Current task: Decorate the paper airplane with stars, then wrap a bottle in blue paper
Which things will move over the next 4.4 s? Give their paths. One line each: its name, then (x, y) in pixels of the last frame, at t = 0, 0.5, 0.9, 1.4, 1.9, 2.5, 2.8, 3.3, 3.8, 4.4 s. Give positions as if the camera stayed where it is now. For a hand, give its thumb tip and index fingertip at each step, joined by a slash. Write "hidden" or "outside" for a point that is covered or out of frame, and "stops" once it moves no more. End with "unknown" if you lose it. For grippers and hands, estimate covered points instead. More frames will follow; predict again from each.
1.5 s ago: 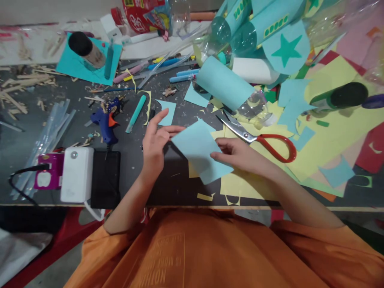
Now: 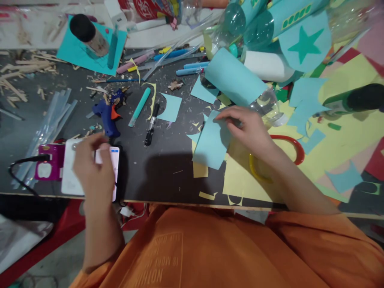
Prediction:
light blue paper sheet: (212, 141) (212, 139) (209, 138) (206, 131) (206, 131) (205, 133) (206, 132) (207, 133) (205, 128) (165, 87)
black marker pen: (152, 124) (153, 121) (157, 118) (214, 138) (231, 136) (224, 117) (229, 112) (232, 110) (247, 110) (214, 150)
left hand: (106, 144)/(109, 135) (155, 134)/(148, 133) (158, 130)/(153, 134) (207, 151)/(201, 155) (214, 157)/(221, 140) (215, 157)/(220, 142) (215, 160)/(219, 144) (204, 155)/(210, 146) (205, 146)/(203, 145) (142, 115)/(133, 120)
right hand: (227, 122)/(211, 124) (233, 138)/(223, 139) (203, 154)/(201, 133) (211, 143)/(201, 134) (222, 134)/(217, 125) (217, 104)/(200, 106) (224, 96)/(207, 101) (229, 96)/(208, 101) (261, 99)/(230, 87) (203, 156)/(197, 144)

